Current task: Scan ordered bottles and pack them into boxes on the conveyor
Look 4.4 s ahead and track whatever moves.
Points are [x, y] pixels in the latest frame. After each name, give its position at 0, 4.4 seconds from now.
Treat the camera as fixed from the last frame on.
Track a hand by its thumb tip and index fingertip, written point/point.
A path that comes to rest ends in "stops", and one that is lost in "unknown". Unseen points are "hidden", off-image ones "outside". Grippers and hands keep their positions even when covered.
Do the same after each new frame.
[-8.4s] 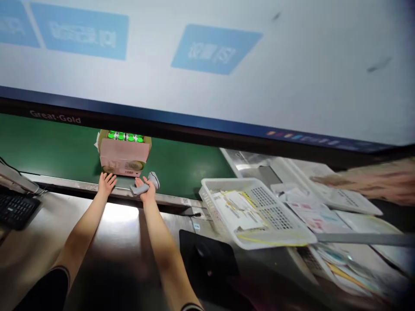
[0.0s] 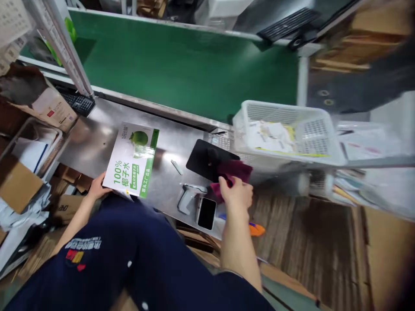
white and green coconut water carton: [132, 161] [137, 144]
left hand: [114, 189]/[110, 175] [103, 146]/[116, 150]

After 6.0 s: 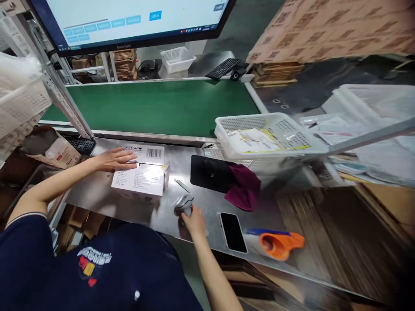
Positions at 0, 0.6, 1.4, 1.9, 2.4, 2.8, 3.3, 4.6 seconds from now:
white and green coconut water carton: [141, 172] [146, 184] [157, 185] [160, 188] [161, 187] [162, 185] [162, 183] [153, 189]
gray handheld barcode scanner: [184, 206] [186, 226] stops
left hand: [116, 167]/[131, 166] [130, 194]/[141, 186] [135, 193]/[148, 183] [135, 190]/[142, 188] [137, 197]/[142, 184] [137, 196]/[146, 181] [139, 195]/[148, 176] [136, 195]/[142, 179]
right hand: [182, 211]/[184, 204] [163, 200]/[169, 186] [156, 191]/[153, 179] [136, 192]/[144, 188] [136, 188]/[146, 191] [137, 188]/[147, 194] [134, 191]/[145, 198] [163, 202]/[178, 203]

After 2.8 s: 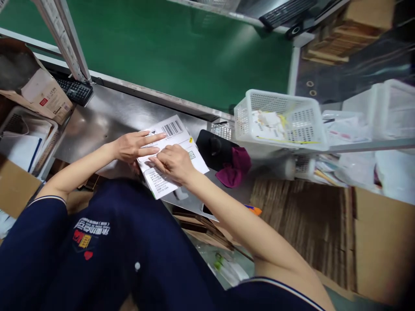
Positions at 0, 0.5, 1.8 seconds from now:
white and green coconut water carton: [170, 155] [170, 153] [161, 158]
right hand: [148, 159]/[156, 164] [144, 161]/[153, 169] [186, 183]/[194, 182]

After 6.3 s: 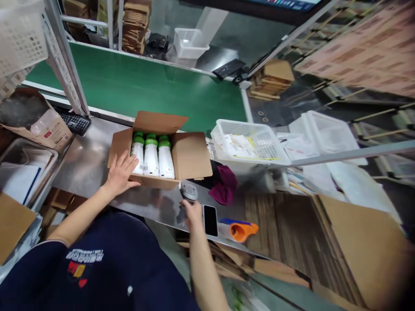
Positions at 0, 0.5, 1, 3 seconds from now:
white and green coconut water carton: [154, 155] [153, 155] [152, 154] [145, 152]
gray handheld barcode scanner: [189, 193] [169, 173] [165, 168] [164, 192]
left hand: [136, 181]/[138, 161] [139, 177]/[135, 161] [137, 173]/[139, 157] [131, 175]/[122, 155]
right hand: [177, 196]/[177, 198] [159, 186]/[155, 172] [162, 191]/[164, 179] [163, 203]/[164, 187]

